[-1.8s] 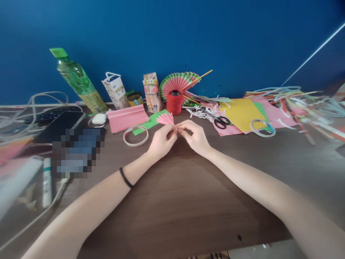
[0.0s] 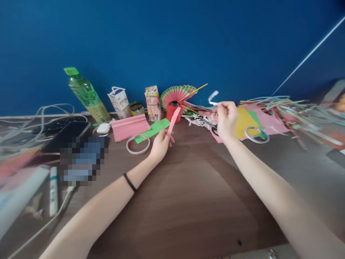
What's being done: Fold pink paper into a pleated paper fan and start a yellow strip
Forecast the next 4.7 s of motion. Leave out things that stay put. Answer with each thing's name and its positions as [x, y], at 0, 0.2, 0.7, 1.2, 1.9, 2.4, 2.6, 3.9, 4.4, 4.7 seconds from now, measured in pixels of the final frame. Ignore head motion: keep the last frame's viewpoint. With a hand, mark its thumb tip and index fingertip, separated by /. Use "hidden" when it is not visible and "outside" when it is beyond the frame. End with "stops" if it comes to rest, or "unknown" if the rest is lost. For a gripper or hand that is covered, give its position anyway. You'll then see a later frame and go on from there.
pink pleated paper with green edges: [173, 122] [176, 124] [179, 123] [180, 127] [182, 128] [180, 127] [178, 127] [162, 119] [161, 119] [166, 136]
larger pink pleated paper with green edges: [130, 127] [130, 127] [130, 127] [130, 127] [130, 127] [130, 127] [130, 127] [126, 129] [130, 125] [147, 103]
white tape backing strip: [212, 98] [218, 108] [222, 113] [222, 113] [222, 113] [222, 113] [222, 113] hidden hidden hidden
left hand: [169, 135]/[172, 135] [169, 135]/[173, 136] [176, 135]/[178, 137] [180, 136]/[181, 137] [178, 135]/[183, 135] [174, 131]/[183, 134] [178, 135]/[180, 133] [165, 128]/[167, 126] [166, 129]/[166, 130] [167, 131]/[166, 129]
right hand: [219, 105]/[217, 107] [215, 111]/[215, 117] [176, 133]/[182, 142] [178, 133]/[186, 140] [179, 132]/[185, 138] [179, 132]/[184, 136] [178, 133]/[182, 135] [144, 131]/[125, 121] [138, 124]/[130, 124] [143, 114]/[142, 107]

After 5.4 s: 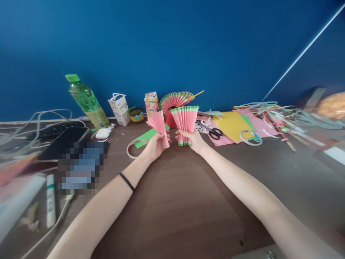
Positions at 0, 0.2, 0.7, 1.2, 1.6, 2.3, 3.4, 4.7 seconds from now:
pink pleated paper with green edges: [160, 127] [159, 128] [161, 129] [166, 141] [167, 129] [160, 133] [163, 131] [167, 131]
larger pink pleated paper with green edges: [185, 125] [181, 124] [184, 120] [178, 124] [181, 117] [185, 119] stops
left hand: [165, 135]/[167, 132] [164, 130]/[166, 132] [162, 128]/[170, 131] [167, 128]/[180, 142] [156, 126]/[165, 132] [161, 122]/[160, 123] [166, 126]/[166, 124] [172, 129]/[170, 129]
right hand: [179, 131]/[179, 130] [178, 134]/[180, 133] [181, 130]/[183, 127] [179, 134]/[180, 127] [182, 128]/[183, 122] [180, 129]/[179, 129] [178, 127]/[177, 129] [179, 132]/[177, 131]

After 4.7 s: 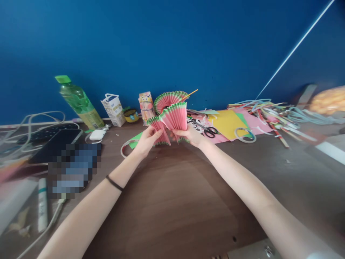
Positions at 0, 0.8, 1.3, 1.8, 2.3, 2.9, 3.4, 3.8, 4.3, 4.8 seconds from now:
larger pink pleated paper with green edges: [177, 121] [175, 121] [173, 121] [170, 123] [170, 123] [169, 124] [170, 125] stops
left hand: [165, 129]/[164, 129] [163, 128]/[163, 127] [162, 127]/[163, 123] stops
right hand: [172, 132]/[171, 131] [171, 131]/[171, 132] [170, 130]/[169, 131] [168, 130]/[168, 131] [166, 131]/[168, 131] [166, 132]/[168, 131] [167, 132]/[167, 131] [167, 133]/[164, 129] [166, 133]/[164, 130] [166, 136]/[165, 132]

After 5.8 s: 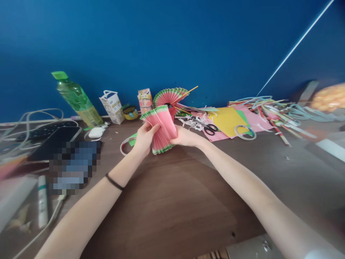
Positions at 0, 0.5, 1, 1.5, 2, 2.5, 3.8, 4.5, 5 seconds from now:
larger pink pleated paper with green edges: [167, 127] [166, 127] [167, 125] [171, 127] [171, 128] [171, 128] [177, 128] stops
right hand: [171, 142]/[162, 134] [170, 140]/[162, 135] [165, 129]/[164, 122] [166, 129]/[164, 127] [165, 129]/[165, 129] [165, 128]/[165, 125] [168, 125]/[167, 123] [171, 121]/[170, 118] [170, 121]/[167, 119]

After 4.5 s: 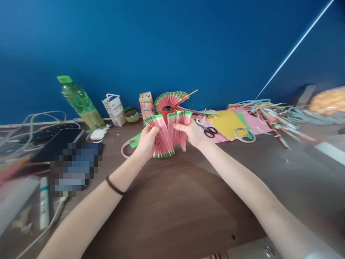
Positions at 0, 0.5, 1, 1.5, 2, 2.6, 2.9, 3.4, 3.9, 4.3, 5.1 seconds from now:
pink pleated paper with green edges: [161, 137] [162, 137] [162, 137] [164, 138] [164, 139] [163, 141] [165, 144] [165, 146] [166, 150] [167, 150] [148, 134]
larger pink pleated paper with green edges: [179, 130] [178, 132] [177, 134] [178, 135] [176, 136] [176, 139] [176, 142] [175, 144] [173, 147] [173, 147] [153, 134]
left hand: [161, 128]/[160, 126] [164, 129]/[165, 124] [166, 129]/[166, 124] [164, 129]/[164, 127] [166, 128]/[160, 134] [168, 128]/[166, 133] [170, 129]/[171, 133] [172, 130]/[170, 135] [177, 131]/[179, 129] [177, 132]/[179, 132] [149, 114]/[150, 118]
right hand: [172, 124]/[171, 121] [171, 124]/[169, 122] [170, 126]/[166, 122] [167, 127]/[165, 124] [169, 126]/[167, 125] [167, 124]/[163, 128] [169, 120]/[161, 126] [170, 119]/[158, 123] [175, 121]/[168, 117] [175, 121]/[170, 121] [159, 139]/[159, 145]

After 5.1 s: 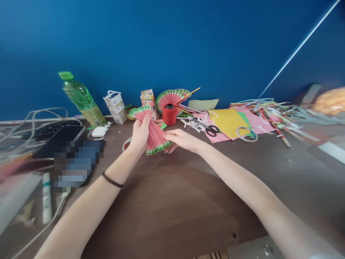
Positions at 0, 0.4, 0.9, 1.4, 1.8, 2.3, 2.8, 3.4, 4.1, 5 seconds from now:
pink pleated paper with green edges: [150, 132] [150, 132] [148, 131] [147, 130] [147, 131] [147, 132] [147, 130] [156, 119] [155, 120] [155, 129]
larger pink pleated paper with green edges: [154, 131] [153, 131] [150, 132] [150, 131] [149, 131] [149, 132] [149, 131] [157, 118] [157, 119] [156, 129]
left hand: [150, 111]/[152, 116] [148, 114]/[150, 118] [146, 116]/[146, 122] [143, 113]/[142, 123] [143, 113]/[142, 124] [138, 110]/[140, 123] [142, 112]/[142, 123] [166, 127]/[166, 122] [165, 125]/[163, 126] [152, 113]/[154, 115]
right hand: [160, 137]/[161, 142] [157, 142]/[155, 149] [155, 145]/[154, 154] [150, 158]/[153, 153] [156, 154]/[156, 155] [156, 145]/[156, 145] [159, 144]/[157, 146] [165, 133]/[163, 136] [161, 135]/[163, 137] [160, 141]/[161, 142]

